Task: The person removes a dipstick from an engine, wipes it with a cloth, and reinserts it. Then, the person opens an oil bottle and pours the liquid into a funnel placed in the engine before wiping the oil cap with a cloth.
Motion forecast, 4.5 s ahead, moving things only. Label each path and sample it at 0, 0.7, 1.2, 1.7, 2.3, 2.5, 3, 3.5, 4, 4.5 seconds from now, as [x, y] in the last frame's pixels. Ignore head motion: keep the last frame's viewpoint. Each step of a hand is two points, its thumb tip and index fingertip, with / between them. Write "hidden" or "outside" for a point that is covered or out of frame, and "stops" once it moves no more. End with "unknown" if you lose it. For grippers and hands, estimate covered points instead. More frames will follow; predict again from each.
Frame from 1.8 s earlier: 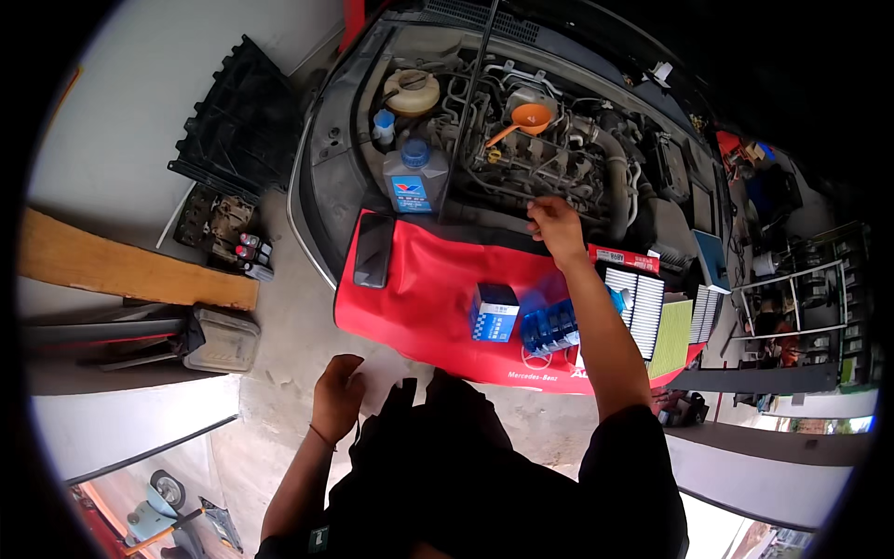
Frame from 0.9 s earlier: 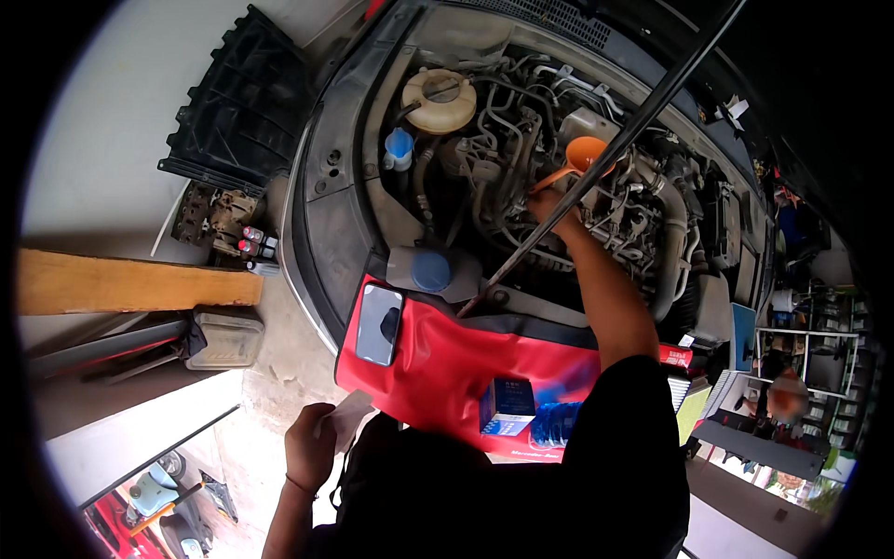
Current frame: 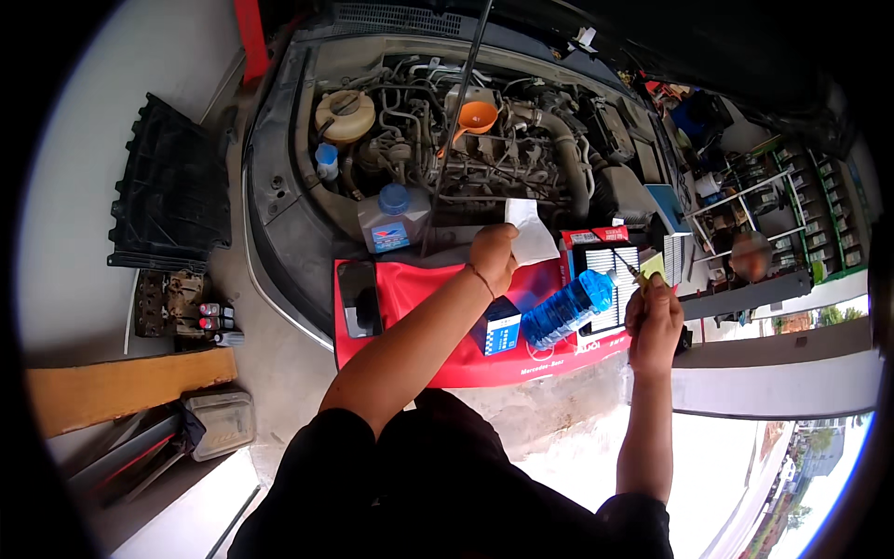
oil dipstick with yellow handle: [636, 273] [639, 213] [616, 282] [605, 243] [547, 246] [549, 282] [635, 288] [616, 240] [594, 188] [477, 141]
white paper wiping cloth: [529, 232] [669, 277] [680, 158] [651, 169] [563, 179] [493, 117] [474, 209] [506, 199] [499, 192] hidden
left hand: [515, 230]/[523, 224] [666, 275]/[664, 271] [679, 148]/[672, 145] [649, 172]/[646, 152] [553, 162]/[565, 165] [477, 104]/[493, 106] [462, 196]/[467, 188] [490, 179]/[504, 183] [477, 177]/[495, 180] [520, 250]/[516, 250]
right hand: [660, 277]/[644, 302] [611, 360]/[593, 343] [603, 423]/[587, 409] [615, 419]/[594, 401] [585, 387]/[573, 406] [625, 414]/[619, 433] [716, 351]/[708, 369] [691, 284]/[685, 304] [667, 214]/[660, 229] [479, 134]/[483, 145]

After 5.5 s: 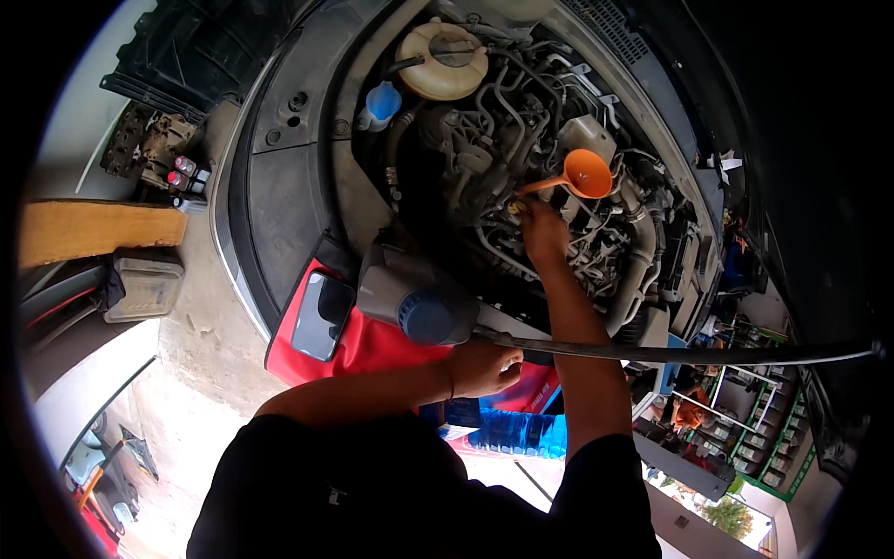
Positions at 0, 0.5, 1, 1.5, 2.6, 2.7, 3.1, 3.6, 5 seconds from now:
oil dipstick with yellow handle: [515, 208] [518, 207] [545, 207] [722, 361] [582, 457] [579, 459] [591, 426] [578, 430] outside
white paper wiping cloth: hidden hidden hidden [519, 333] [484, 386] [477, 393] [446, 423] [369, 445] outside
left hand: [519, 366]/[514, 358] [526, 375]/[523, 366] [521, 360]/[531, 352] [522, 327]/[522, 307] [453, 401]/[471, 363] [451, 411]/[468, 371] [422, 437]/[442, 402] [339, 456]/[350, 413] outside
right hand: [527, 212]/[530, 206] [526, 213]/[528, 206] [557, 214]/[561, 205] [816, 424]/[807, 408] outside outside/[701, 558] [726, 556]/[731, 541] outside/[723, 552] outside

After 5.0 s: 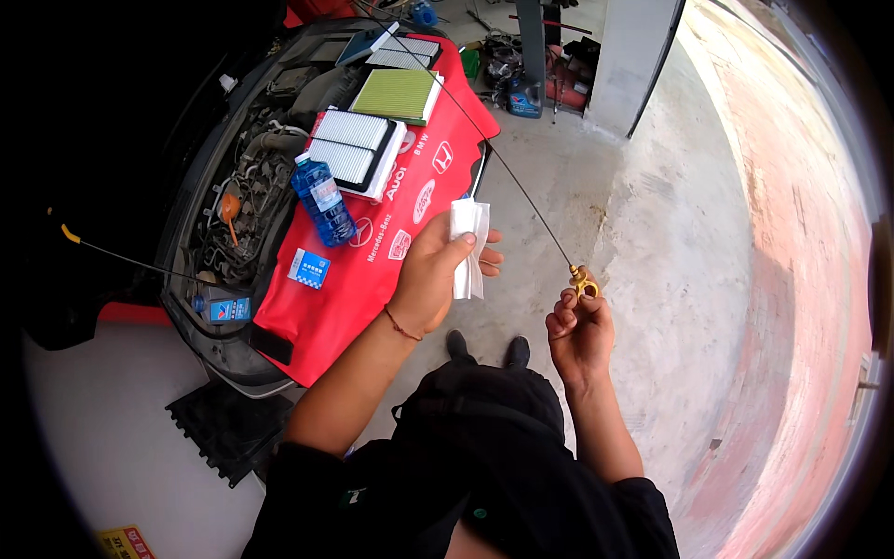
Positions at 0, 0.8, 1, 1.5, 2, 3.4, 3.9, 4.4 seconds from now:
oil dipstick with yellow handle: [496, 151] [501, 97] [498, 90] [637, 189] [692, 159] [496, 189] [444, 146] [521, 213]
white paper wiping cloth: [469, 247] [541, 182] [531, 132] [405, 11] [548, 178] [503, 224] [480, 178] [282, 135]
left hand: [473, 233]/[480, 213] [528, 183]/[539, 178] [522, 133]/[534, 132] [397, 12]/[399, 11] [532, 172]/[544, 165] [477, 223]/[506, 211] [460, 178]/[480, 172] [278, 137]/[284, 126]
right hand: [585, 296]/[580, 268] [562, 285]/[552, 268] [572, 290]/[562, 271] [639, 349]/[637, 336] [572, 250]/[573, 238] [511, 328]/[508, 316] [539, 317]/[523, 310] [634, 330]/[617, 326]

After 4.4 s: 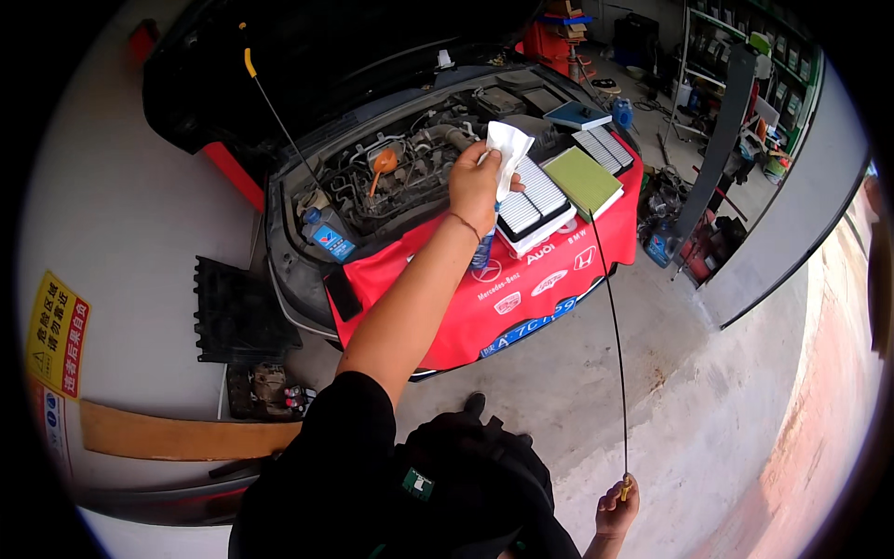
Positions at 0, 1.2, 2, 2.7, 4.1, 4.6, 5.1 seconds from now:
oil dipstick with yellow handle: [619, 342] [482, 215] [431, 148] [359, 119] [394, 200] [373, 121] [511, 102]
white paper wiping cloth: [506, 157] [420, 201] [417, 196] [414, 223] [404, 209] [405, 215] [376, 230]
left hand: [502, 155]/[511, 150] [404, 194]/[418, 193] [404, 198]/[411, 192] [403, 215]/[419, 215] [394, 204]/[410, 208] [398, 223]/[405, 211] [372, 239]/[375, 226]
right hand: [638, 484]/[627, 473] [516, 214]/[515, 205] [453, 122]/[448, 117] [364, 96]/[360, 89] [395, 198]/[392, 197] [354, 76]/[360, 71] outside

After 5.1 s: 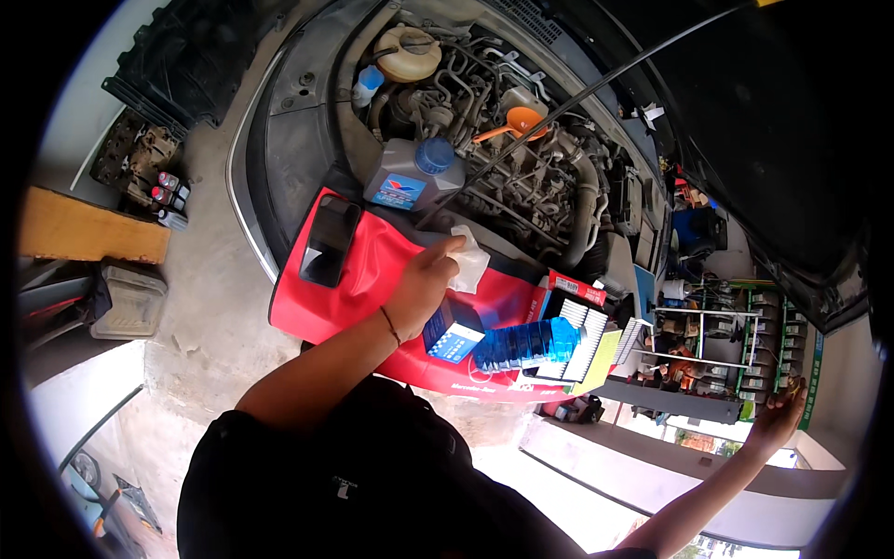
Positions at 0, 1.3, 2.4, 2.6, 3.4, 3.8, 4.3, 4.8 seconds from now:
oil dipstick with yellow handle: [670, 333] [311, 374] [365, 375] [368, 375] [374, 389] [397, 400] [358, 402] [298, 332]
white paper wiping cloth: [467, 260] [245, 492] [166, 558] outside outside outside outside [198, 455]
left hand: [453, 271]/[468, 247] [230, 503]/[244, 475] outside outside outside outside outside/[212, 558] [182, 470]/[176, 423]
right hand: [805, 392]/[801, 373] [650, 492]/[643, 456] [673, 506]/[675, 453] [661, 500]/[659, 443] [629, 503]/[617, 462] [641, 504]/[663, 474] [581, 527]/[589, 500] [412, 485]/[414, 478]

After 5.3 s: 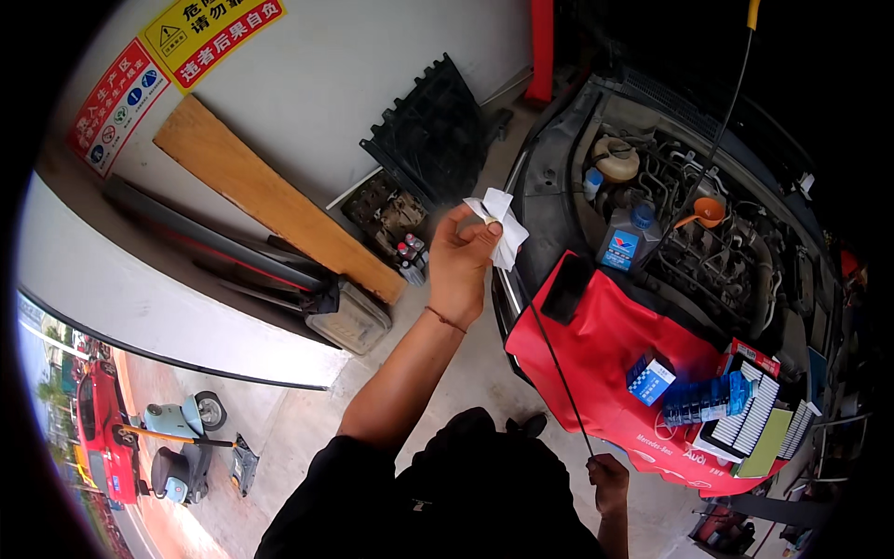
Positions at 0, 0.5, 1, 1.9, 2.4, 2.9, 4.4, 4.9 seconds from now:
oil dipstick with yellow handle: [545, 335] [702, 404] [724, 309] [683, 334] [747, 276] [700, 208] [674, 230] [674, 230]
white paper wiping cloth: [499, 228] [565, 312] [605, 328] [584, 295] [567, 238] [587, 221] [577, 204] [577, 204]
left hand: [496, 228]/[479, 208] [548, 304]/[556, 301] [589, 331]/[596, 326] [573, 298]/[575, 293] [561, 244]/[563, 241] [583, 221]/[583, 218] [618, 258]/[622, 223] [617, 289]/[627, 243]
right hand: [588, 464]/[591, 461] [637, 518]/[639, 515] [686, 377]/[680, 377] [676, 414]/[671, 418] [770, 317]/[772, 311] [706, 211]/[711, 213] [678, 262]/[687, 252] [635, 243]/[656, 222]

